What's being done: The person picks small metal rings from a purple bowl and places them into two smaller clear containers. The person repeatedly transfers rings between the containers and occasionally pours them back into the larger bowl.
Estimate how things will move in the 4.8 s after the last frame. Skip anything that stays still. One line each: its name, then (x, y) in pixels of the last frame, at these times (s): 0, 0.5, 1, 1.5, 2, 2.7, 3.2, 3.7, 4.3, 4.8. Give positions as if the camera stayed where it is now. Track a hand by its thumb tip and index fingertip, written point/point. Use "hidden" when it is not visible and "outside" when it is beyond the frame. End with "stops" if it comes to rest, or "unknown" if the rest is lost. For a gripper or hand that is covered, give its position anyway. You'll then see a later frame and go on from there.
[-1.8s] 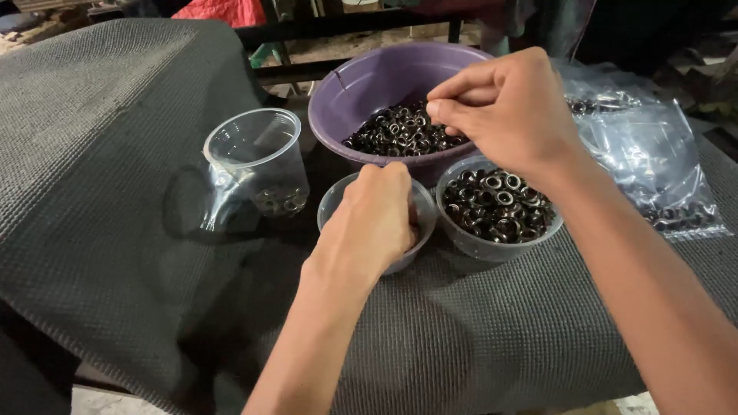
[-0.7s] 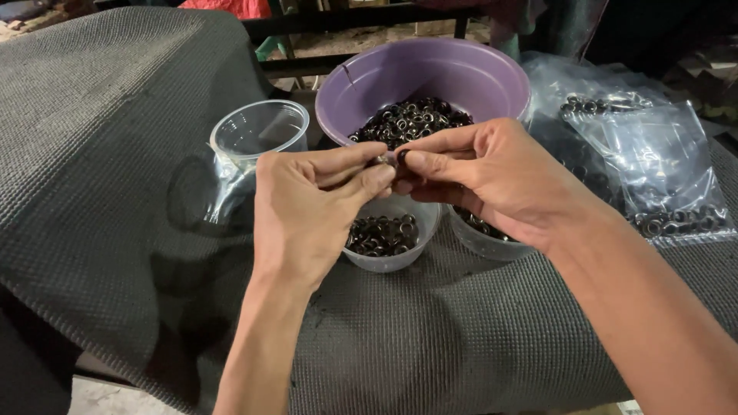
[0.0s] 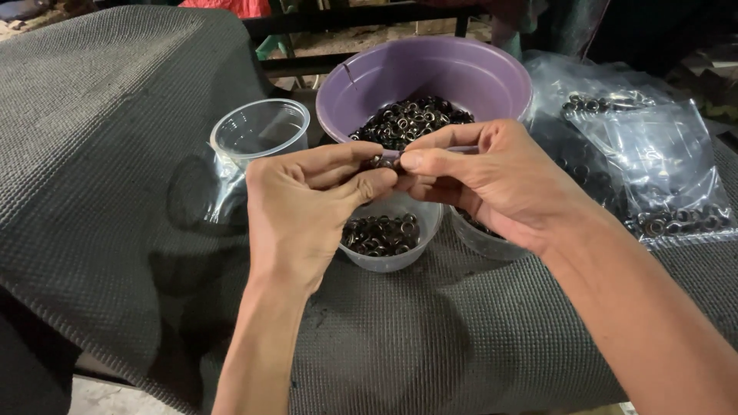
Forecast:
small bunch of dark metal rings: (379, 163) (377, 164) (374, 159) (375, 154) (381, 158) (384, 160) (383, 161) (378, 146) (400, 110) hidden
small dark metal ring: (401, 164) (410, 154) (410, 151) (399, 153) (389, 155) (394, 156) (400, 144) hidden hidden hidden
left hand: (398, 176)/(384, 145) (379, 169)/(383, 144) (371, 165)/(372, 140) (378, 164)/(375, 149) (376, 171)/(375, 150) (377, 170)/(386, 152) (386, 174)/(374, 134) (394, 151)/(384, 128) (398, 130)/(387, 28) (379, 228)/(389, 202)
right hand: (404, 160)/(397, 159) (417, 163)/(406, 153) (408, 160)/(400, 143) (382, 179)/(373, 154) (392, 172)/(382, 149) (397, 176)/(385, 151) (405, 160)/(393, 134) (427, 129)/(426, 93) (405, 114)/(404, 110) (420, 113)/(418, 112)

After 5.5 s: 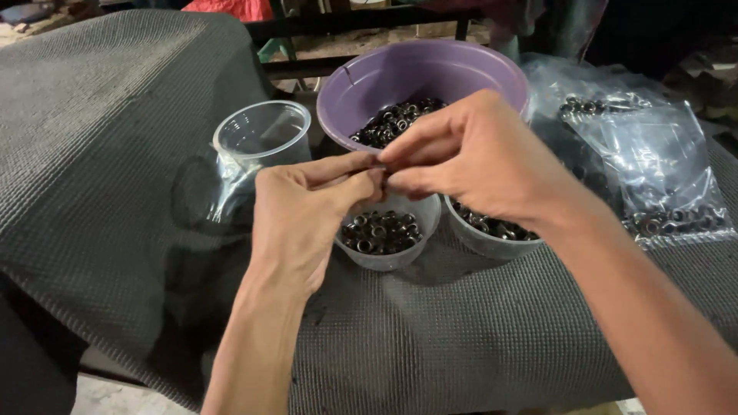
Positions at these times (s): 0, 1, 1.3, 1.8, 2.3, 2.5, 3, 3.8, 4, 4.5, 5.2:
shallow clear plastic tub: (384, 222) (384, 222) (384, 222) (383, 219) (377, 213) (376, 220) (432, 101) (446, 47) (473, 20) (369, 198) (366, 236)
left hand: (383, 176)/(383, 155) (401, 188)/(397, 159) (400, 211)/(412, 190) (365, 289)/(382, 316) (346, 257)/(378, 283) (349, 264)/(361, 298) (425, 138)/(465, 106) (409, 117)/(424, 108) (420, 75)/(403, 62) (324, 209)/(338, 209) (358, 111)/(358, 153)
right hand: (387, 187)/(372, 166) (387, 170)/(381, 176) (393, 165)/(385, 162) (382, 237)/(367, 241) (395, 220)/(404, 240) (364, 217)/(364, 222) (488, 31)/(561, 39) (449, 107)/(432, 19) (460, 37)/outside (526, 32)/(524, 31) (502, 91)/(528, 94)

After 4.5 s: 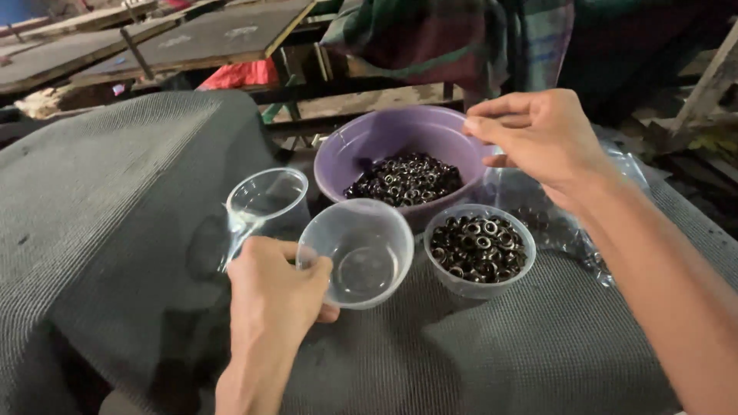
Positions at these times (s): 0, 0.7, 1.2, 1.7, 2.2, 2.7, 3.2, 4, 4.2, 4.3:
purple plastic bowl: (401, 163) (402, 166) (407, 134) (421, 109) (415, 125) (410, 114) (409, 117) (403, 157) stops
shallow clear plastic tub: (355, 254) (355, 286) stops
left hand: (314, 269)/(327, 267) (341, 186)/(344, 217) (352, 167)/(351, 200) (367, 163)/(322, 133) (363, 165)/(321, 136) (363, 175)/(324, 149) (364, 177)/(325, 153) (365, 201)/(316, 194) (372, 204)/(333, 202) (372, 206)/(338, 204)
right hand: (465, 125)/(466, 120) (464, 155)/(490, 154) (471, 139)/(494, 134) (521, 119)/(523, 131) (498, 141)/(503, 153) (494, 139)/(503, 159) (492, 142)/(498, 161) (462, 161)/(475, 162) (463, 152)/(484, 153) (464, 155)/(487, 155)

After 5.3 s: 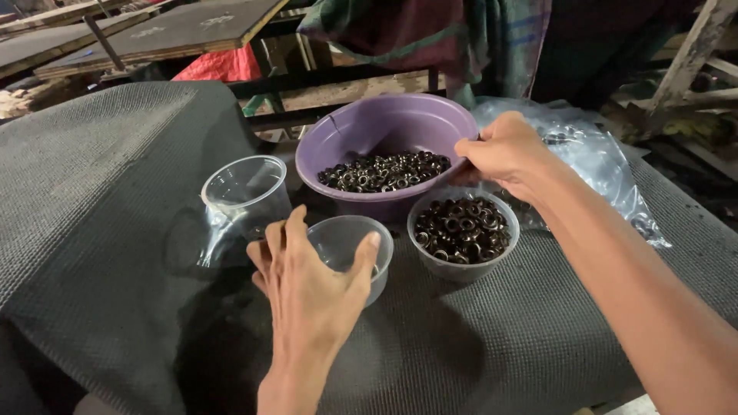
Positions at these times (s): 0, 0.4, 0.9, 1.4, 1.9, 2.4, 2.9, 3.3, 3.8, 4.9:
shallow clear plastic tub: (344, 262) (354, 250) stops
left hand: (375, 240)/(299, 211) (348, 224)/(311, 203) (279, 241)/(265, 229) (297, 246)/(256, 228) (292, 247)/(233, 214) (275, 243)/(219, 216) (250, 226)/(159, 191) (272, 232)/(205, 179) (414, 274)/(375, 243) (443, 243)/(434, 237)
right hand: (459, 155)/(475, 156) (455, 148)/(462, 158) (451, 134)/(458, 159) (456, 134)/(465, 150) (459, 132)/(465, 148) (456, 138)/(466, 141) (458, 139)/(492, 122) (458, 141)/(479, 118) (474, 224)/(493, 163) (448, 226)/(455, 217)

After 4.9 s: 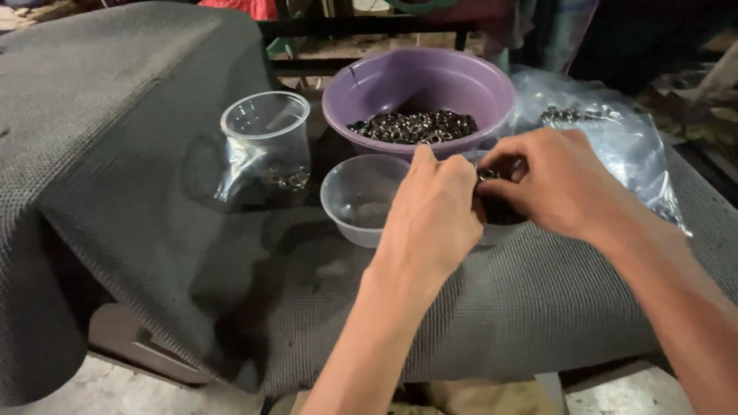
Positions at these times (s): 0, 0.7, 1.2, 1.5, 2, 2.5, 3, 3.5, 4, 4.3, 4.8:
left hand: (467, 202)/(458, 195) (453, 201)/(461, 193) (447, 205)/(456, 200) (458, 181)/(436, 170) (476, 193)/(473, 181) (470, 194)/(452, 198) (490, 183)/(472, 200) (476, 179)/(458, 193) (488, 153)/(484, 128) (496, 148)/(490, 125) (492, 143)/(481, 119)
right hand: (475, 186)/(482, 178) (488, 181)/(485, 183) (498, 188)/(500, 180) (508, 183)/(499, 184) (498, 180)/(498, 180) (492, 179)/(484, 184) (501, 162)/(497, 167) (505, 171)/(495, 167) (502, 174)/(496, 169) (495, 160)/(488, 134) (516, 145)/(512, 139)

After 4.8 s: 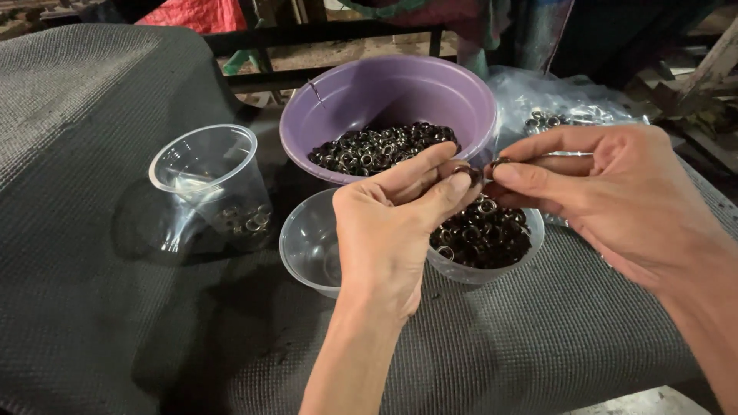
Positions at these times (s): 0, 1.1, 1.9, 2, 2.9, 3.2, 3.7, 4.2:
dark metal eyelet ring: (499, 165) (480, 174) (438, 187) (433, 191) (414, 186) (342, 229) (400, 205) (461, 180)
left hand: (470, 180)/(455, 146) (416, 209)/(396, 169) (424, 215)/(443, 168) (417, 207)/(445, 172) (419, 204)/(410, 231) (329, 238)/(309, 272) (368, 211)/(379, 222) (460, 186)/(458, 160)
right hand: (500, 177)/(494, 167) (489, 178)/(488, 168) (439, 197)/(432, 191) (443, 205)/(433, 185) (429, 188)/(420, 183) (424, 241)/(416, 215) (421, 242)/(410, 240) (473, 196)/(470, 165)

